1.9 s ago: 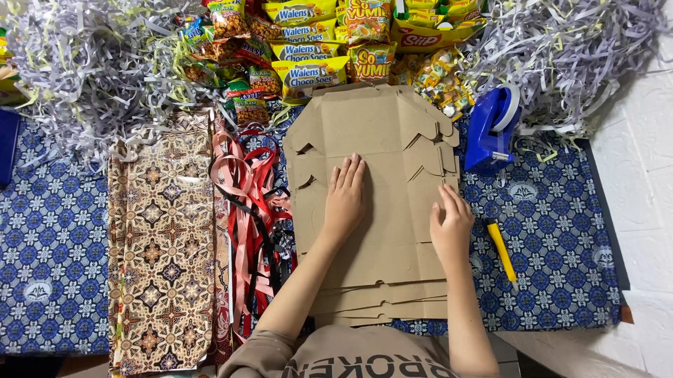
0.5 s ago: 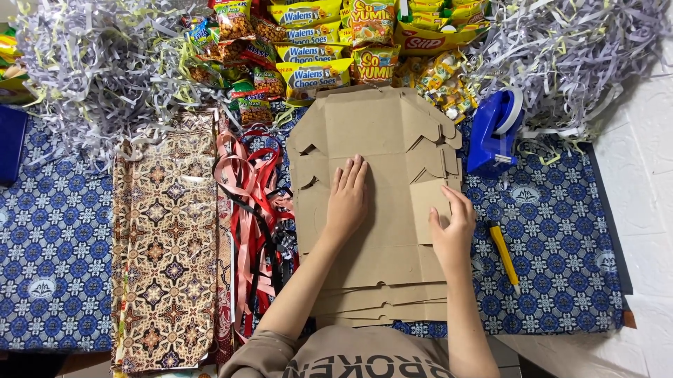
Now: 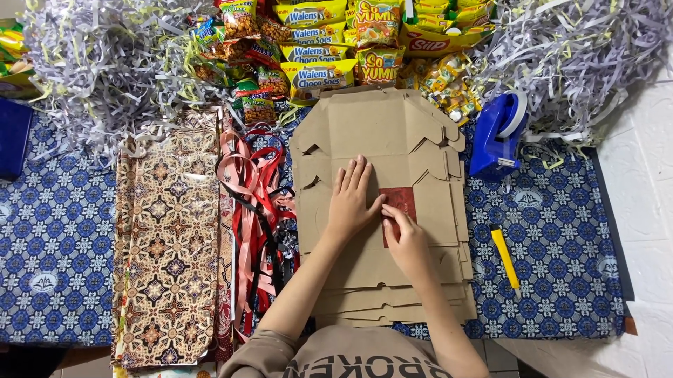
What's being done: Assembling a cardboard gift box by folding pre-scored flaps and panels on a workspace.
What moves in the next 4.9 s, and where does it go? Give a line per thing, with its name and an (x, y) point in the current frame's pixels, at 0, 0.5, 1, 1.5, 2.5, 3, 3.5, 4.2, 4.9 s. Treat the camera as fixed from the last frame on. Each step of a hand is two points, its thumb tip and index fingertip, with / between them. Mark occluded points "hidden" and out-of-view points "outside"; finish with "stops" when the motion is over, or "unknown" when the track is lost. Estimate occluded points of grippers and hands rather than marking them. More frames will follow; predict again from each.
right hand: (386, 222)/(382, 205) (398, 209)/(397, 190) (388, 209)/(386, 188) (390, 207)/(387, 186) (431, 172)/(435, 156) (444, 167)/(439, 150) (443, 167)/(440, 153) (450, 172)/(446, 159) (403, 175)/(397, 159)

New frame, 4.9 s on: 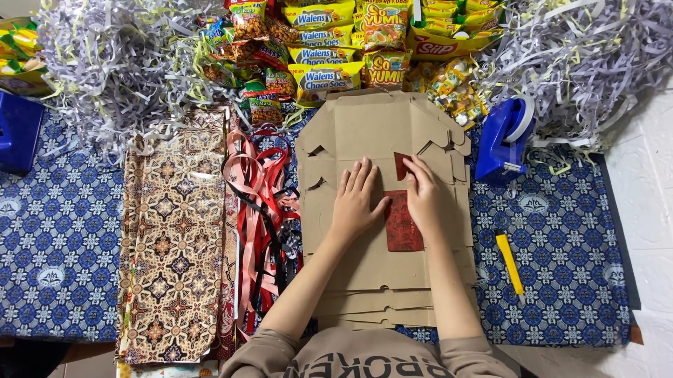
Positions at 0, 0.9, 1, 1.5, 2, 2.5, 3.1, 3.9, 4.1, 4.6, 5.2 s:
left hand: (390, 200)/(376, 167) (389, 200)/(378, 167) (389, 199)/(378, 167) (345, 185)/(344, 168) (313, 193)/(303, 171) (338, 193)/(330, 170) (380, 205)/(365, 175) (319, 223)/(310, 200) (322, 232)/(309, 209) (349, 233)/(338, 206) (390, 251)/(381, 220)
right hand: (409, 176)/(403, 160) (388, 183)/(397, 164) (388, 183)/(398, 164) (389, 184)/(398, 164) (390, 184)/(398, 164) (389, 185)/(397, 164) (382, 189)/(373, 167) (372, 193)/(366, 174) unknown

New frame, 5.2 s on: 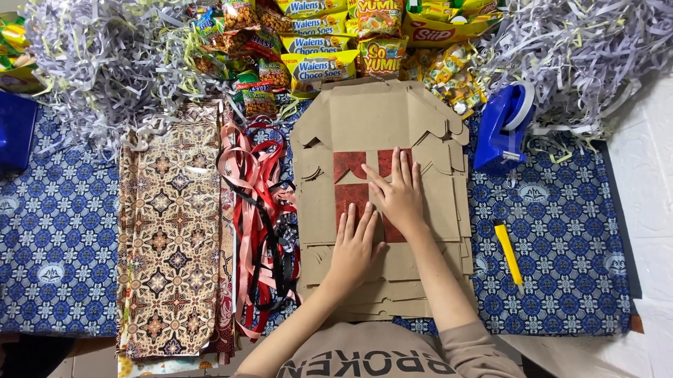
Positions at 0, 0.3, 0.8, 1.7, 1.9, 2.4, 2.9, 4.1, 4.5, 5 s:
left hand: (386, 244)/(377, 213) (385, 240)/(377, 209) (383, 238)/(384, 210) (383, 239)/(387, 211) (382, 239)/(386, 211) (382, 239)/(386, 211) (357, 220)/(361, 203) (347, 161)/(335, 140) (357, 163)/(348, 140) (360, 163)/(348, 137)
right hand: (370, 184)/(361, 167) (370, 182)/(361, 165) (371, 181)/(362, 163) (436, 132)/(436, 113) (434, 127)/(436, 107) (396, 127)/(396, 110) (375, 142)/(386, 119) stops

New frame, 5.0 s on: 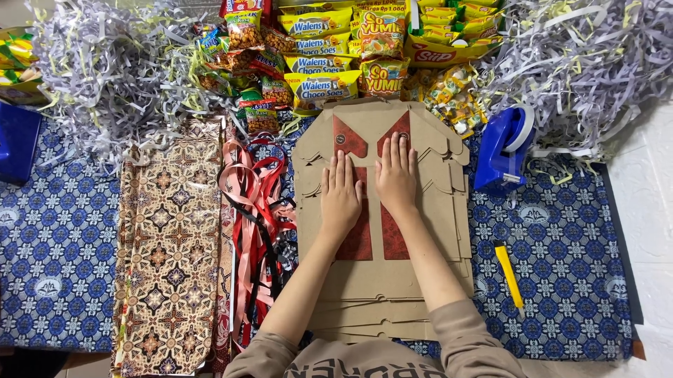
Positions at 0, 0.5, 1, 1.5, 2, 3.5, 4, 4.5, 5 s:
left hand: (361, 183)/(349, 157) (362, 184)/(349, 158) (362, 184)/(349, 159) (369, 202)/(357, 175) (374, 220)/(364, 191) (372, 220)/(364, 191) (372, 220)/(364, 192) (372, 224)/(364, 196) (370, 229)/(363, 199)
right hand: (377, 163)/(386, 140) (379, 178)/(383, 157) (378, 219)/(381, 196) (377, 226)/(379, 202) (411, 229)/(408, 221) (446, 285)/(457, 264) (435, 287)/(441, 270) (424, 294)/(436, 273) (423, 300)/(437, 282)

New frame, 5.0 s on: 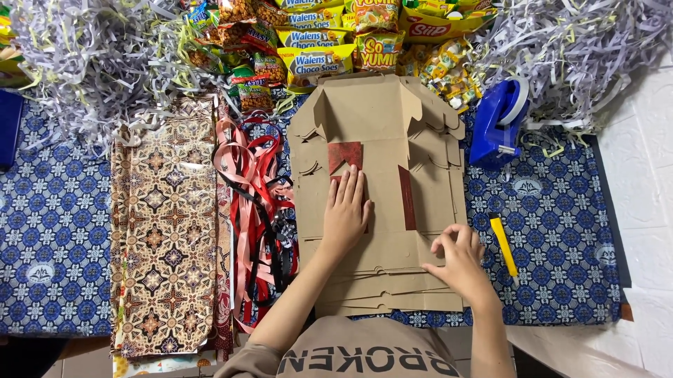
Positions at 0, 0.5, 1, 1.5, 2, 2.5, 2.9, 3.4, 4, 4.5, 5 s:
right hand: (423, 270)/(436, 252) (424, 258)/(436, 239) (427, 257)/(438, 239) (429, 260)/(432, 235) (444, 260)/(439, 242) (444, 257)/(452, 224) (438, 260)/(429, 238) (441, 250)/(458, 230) (426, 269)/(438, 250) (412, 219)/(400, 189) (361, 225)/(367, 194)

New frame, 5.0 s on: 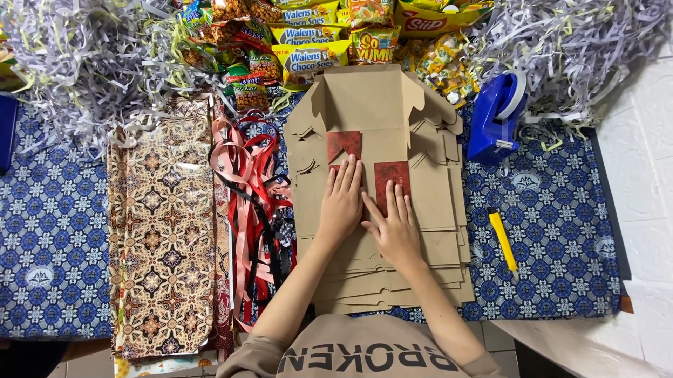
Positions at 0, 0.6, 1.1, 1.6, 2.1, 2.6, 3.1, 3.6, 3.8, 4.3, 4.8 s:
left hand: (363, 191)/(361, 162) (314, 223)/(325, 215) (305, 254)/(307, 245) (318, 270)/(315, 267) (325, 285)/(325, 248) (339, 278)/(337, 241) (352, 227)/(367, 213) (359, 218)/(367, 189) (362, 217)/(366, 187) stops
right hand: (359, 223)/(363, 191) (362, 219)/(361, 195) (364, 224)/(363, 196) (366, 229)/(365, 202) (362, 235)/(361, 207) (361, 236)/(360, 208) (360, 234)/(361, 215) (372, 220)/(366, 200) (370, 218)/(373, 191) stops

